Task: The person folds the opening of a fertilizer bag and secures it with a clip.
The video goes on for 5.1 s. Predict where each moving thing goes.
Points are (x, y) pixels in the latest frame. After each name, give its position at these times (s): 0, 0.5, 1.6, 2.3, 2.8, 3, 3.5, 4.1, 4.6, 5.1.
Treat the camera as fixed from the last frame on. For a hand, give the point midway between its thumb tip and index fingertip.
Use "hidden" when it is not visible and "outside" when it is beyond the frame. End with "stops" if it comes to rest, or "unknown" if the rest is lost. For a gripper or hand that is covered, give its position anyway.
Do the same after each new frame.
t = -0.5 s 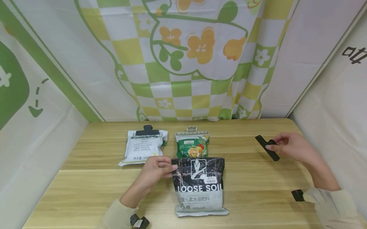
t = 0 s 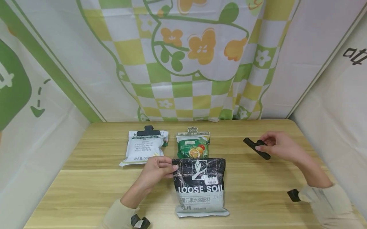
black plastic bag clip: (257, 148) (248, 148) (221, 148) (209, 153) (206, 156) (205, 156) (203, 158) (202, 165) (203, 167) (202, 167)
right hand: (250, 143) (241, 145) (215, 147) (203, 152) (199, 153) (199, 153) (196, 153) (196, 160) stops

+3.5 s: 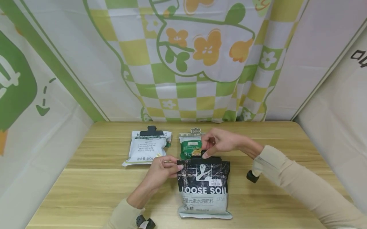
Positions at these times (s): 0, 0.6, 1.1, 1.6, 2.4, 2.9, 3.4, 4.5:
black plastic bag clip: (206, 159) (205, 166) (206, 168) (206, 169) (205, 168) (205, 168) (205, 168) (210, 160)
right hand: (200, 155) (199, 161) (201, 163) (200, 163) (213, 163) (220, 199) (211, 207) (216, 192)

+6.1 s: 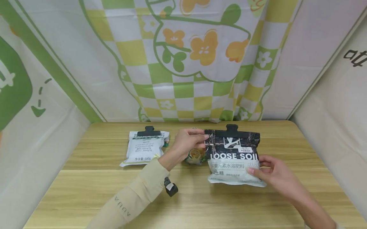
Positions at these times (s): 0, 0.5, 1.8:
black and white Loose Soil fertilizer bag: (234, 157) (240, 149) (243, 148)
left hand: (201, 133) (208, 129) (213, 133)
right hand: (242, 164) (248, 154) (250, 151)

